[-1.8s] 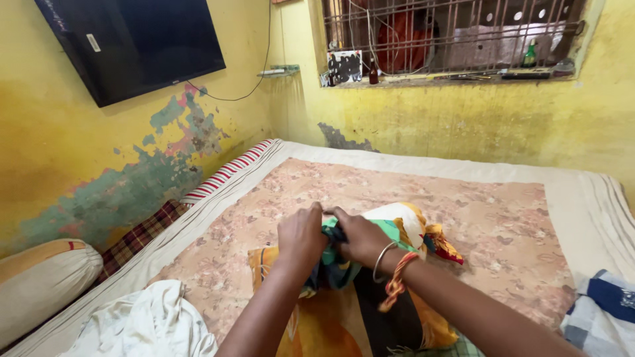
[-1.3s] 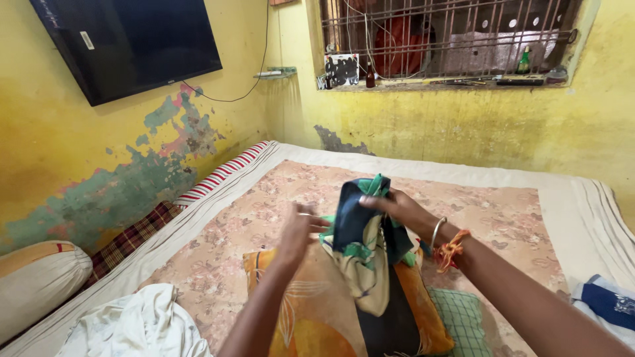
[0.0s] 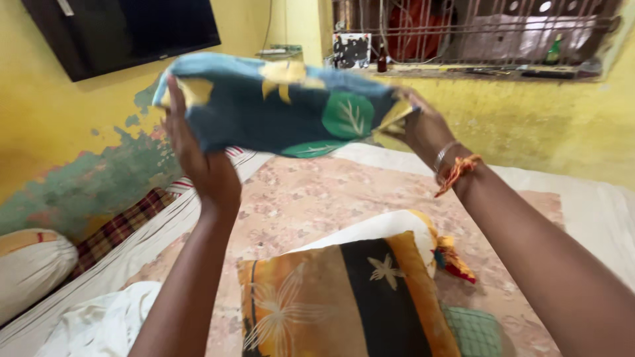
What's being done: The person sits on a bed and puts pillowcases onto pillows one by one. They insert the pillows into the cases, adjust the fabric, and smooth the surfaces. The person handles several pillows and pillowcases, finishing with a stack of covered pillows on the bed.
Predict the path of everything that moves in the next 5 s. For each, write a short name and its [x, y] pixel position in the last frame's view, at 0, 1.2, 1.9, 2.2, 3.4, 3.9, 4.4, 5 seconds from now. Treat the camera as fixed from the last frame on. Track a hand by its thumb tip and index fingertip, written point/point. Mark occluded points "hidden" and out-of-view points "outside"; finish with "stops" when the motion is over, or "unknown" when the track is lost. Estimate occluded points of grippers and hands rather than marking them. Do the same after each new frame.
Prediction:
green and blue floral pillowcase: [288, 107] [227, 279] [239, 343] [253, 333] [276, 282] [277, 289] [278, 284] [312, 247]
orange, tan and black pillow: [342, 302] [342, 302] [342, 302] [360, 332] [356, 290] [380, 308] [396, 318] [368, 325]
left hand: [204, 119]/[177, 86] [167, 346]/[155, 330] outside outside outside/[263, 355] outside/[285, 345] [316, 314]/[307, 318] [342, 262]/[317, 238]
right hand: [404, 97]/[389, 95] [296, 208]/[286, 210] [274, 252]/[274, 254] [294, 240]/[291, 244] [299, 351]/[286, 309] [292, 328]/[297, 315] [414, 262]/[436, 270] [385, 247]/[389, 228]

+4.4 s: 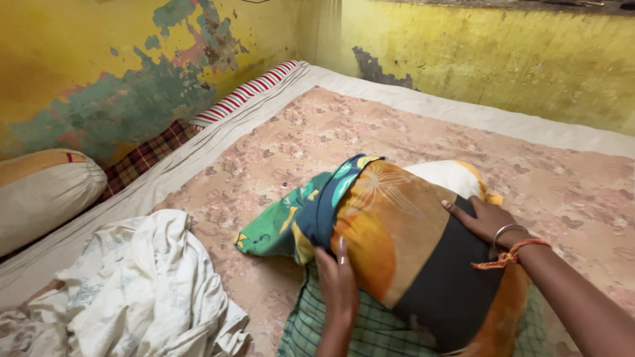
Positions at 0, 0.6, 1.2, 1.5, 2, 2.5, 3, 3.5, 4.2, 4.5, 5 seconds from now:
green and blue floral pillowcase: [303, 213] [342, 178] [384, 183] [407, 205] [403, 214] [361, 177] [362, 186] [366, 182] [373, 192] [378, 192] [380, 196]
orange, tan and black pillow: [427, 258] [401, 261] [401, 269] [394, 290] [393, 281] [381, 248] [377, 251] [381, 240] [383, 261] [385, 273] [406, 275]
left hand: [340, 246]/[329, 249] [374, 197]/[350, 169] [412, 229]/[383, 192] [408, 241]/[402, 222] [394, 253]/[394, 244] [296, 210]/[291, 205] [294, 207]/[303, 201] [300, 211]/[298, 185] [358, 227]/[348, 220] [356, 221]/[358, 196] [385, 243]/[368, 214]
right hand: [450, 205]/[470, 216] [422, 187]/[430, 167] [428, 219]/[440, 210] [429, 260]/[441, 255] [477, 243]/[480, 243] [437, 177]/[430, 176] [446, 188]/[436, 184] [422, 200]/[414, 184] [380, 212]/[398, 194] [392, 204]/[398, 210] [441, 222]/[434, 222]

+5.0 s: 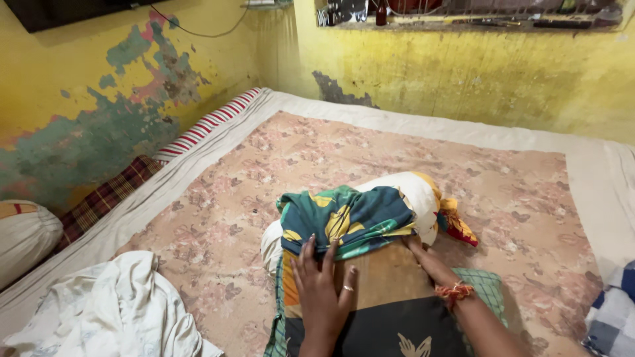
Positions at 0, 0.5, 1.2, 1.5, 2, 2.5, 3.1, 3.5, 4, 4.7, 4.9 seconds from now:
green and blue floral pillowcase: [345, 220] [370, 152] [365, 200] [351, 187] [335, 210] [346, 217] [349, 222] [353, 223] [367, 216] [367, 210] [363, 206]
orange, tan and black pillow: [375, 297] [433, 276] [372, 285] [390, 265] [381, 276] [380, 286] [383, 287] [383, 290] [390, 284] [380, 278] [380, 280]
left hand: [351, 267]/[333, 241] [374, 203]/[358, 174] [342, 235]/[320, 210] [359, 240]/[342, 222] [345, 237]/[345, 220] [358, 242]/[358, 237] [354, 246]/[351, 237] [347, 254]/[347, 239] [319, 226]/[307, 221] [303, 259]/[304, 238] [310, 254]/[303, 226]
right hand: [407, 237]/[402, 237] [391, 173]/[398, 155] [382, 218]/[392, 203] [370, 134]/[376, 111] [380, 218]/[384, 200] [393, 216]/[396, 218] [401, 232]/[399, 222] [418, 233]/[416, 224] [437, 236]/[433, 224] [434, 241]/[425, 225] [422, 233]/[421, 212]

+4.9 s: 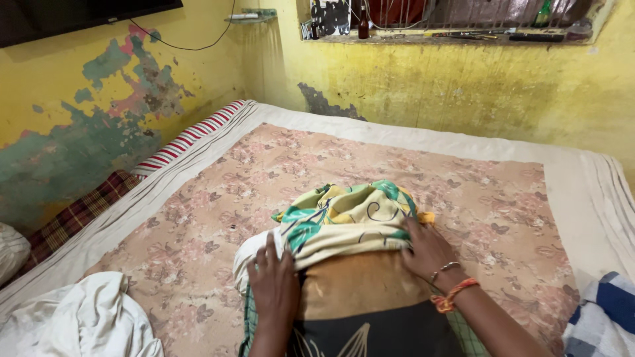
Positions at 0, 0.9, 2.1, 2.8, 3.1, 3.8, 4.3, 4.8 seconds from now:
green and blue floral pillowcase: [347, 223] [353, 222] [352, 235] [334, 264] [345, 270] [351, 270] [390, 213] [302, 235]
orange, tan and black pillow: [365, 302] [359, 293] [370, 310] [362, 353] outside outside [411, 309] [327, 292]
left hand: [291, 276]/[284, 246] [292, 240]/[295, 227] [296, 269]/[287, 264] [298, 337]/[292, 309] [316, 330]/[321, 309] [377, 352]/[339, 316] [366, 283]/[329, 250] [252, 272]/[236, 263]
right hand: [409, 250]/[409, 227] [410, 235]/[408, 214] [421, 259]/[422, 242] [404, 290]/[382, 276] [392, 325]/[391, 293] [415, 292]/[433, 274] [423, 246]/[462, 218] [265, 309]/[255, 293]

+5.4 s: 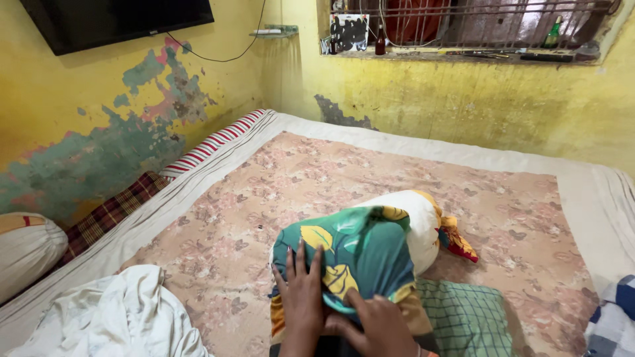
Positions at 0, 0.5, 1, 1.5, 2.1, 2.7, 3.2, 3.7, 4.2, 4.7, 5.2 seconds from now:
green and blue floral pillowcase: [342, 258] [337, 255] [354, 216] [360, 229] [361, 232] [362, 231] [362, 235] [367, 245] [366, 239] [364, 242] [376, 244]
orange, tan and black pillow: [347, 322] [347, 321] [369, 286] [374, 288] [377, 294] [377, 295] [382, 305] [381, 315] [382, 308] [381, 313] [387, 316]
left hand: [323, 286]/[320, 241] [270, 294]/[258, 293] [295, 260]/[287, 247] [299, 267]/[300, 263] [331, 269]/[328, 252] [347, 257]/[351, 233] [337, 278]/[340, 255] [313, 275]/[312, 278] [333, 276]/[319, 256] [321, 276]/[314, 277] [328, 281]/[322, 268]
right hand: [333, 324]/[348, 292] [396, 301]/[411, 276] [422, 233]/[425, 217] [430, 247]/[429, 247] [410, 254]/[417, 245] [413, 265]/[417, 249] [428, 255]/[429, 240] [431, 264]/[430, 254] [426, 256]/[431, 247] [424, 256]/[427, 239] [438, 257]/[443, 252]

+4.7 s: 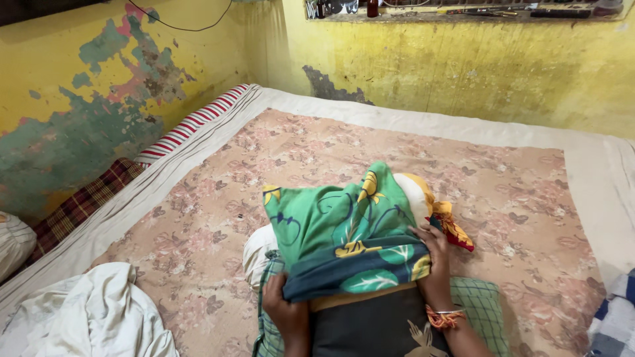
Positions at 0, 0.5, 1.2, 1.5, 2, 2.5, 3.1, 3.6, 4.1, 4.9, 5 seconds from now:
green and blue floral pillowcase: [345, 236] [357, 239] [354, 232] [353, 240] [360, 237] [354, 245] [353, 250] [352, 244] [349, 230] [346, 215] [342, 214]
orange, tan and black pillow: [364, 314] [370, 319] [371, 319] [367, 327] [371, 317] [370, 319] [374, 325] [369, 325] [368, 303] [427, 261] [425, 268]
left hand: [297, 276]/[290, 277] [304, 283]/[296, 270] [341, 281]/[345, 252] [346, 298]/[338, 271] [297, 290]/[291, 267] [294, 289]/[294, 280] [296, 290]/[293, 280] [286, 311]/[283, 285] [287, 292]/[278, 277] [349, 275]/[346, 259] [362, 272]/[350, 254]
right hand: [412, 248]/[415, 230] [427, 249]/[433, 243] [406, 271]/[412, 241] [389, 288]/[385, 261] [423, 257]/[431, 243] [425, 264]/[429, 255] [421, 269]/[421, 263] [439, 295]/[444, 275] [437, 257]/[432, 251] [379, 299]/[368, 265] [400, 262]/[403, 235]

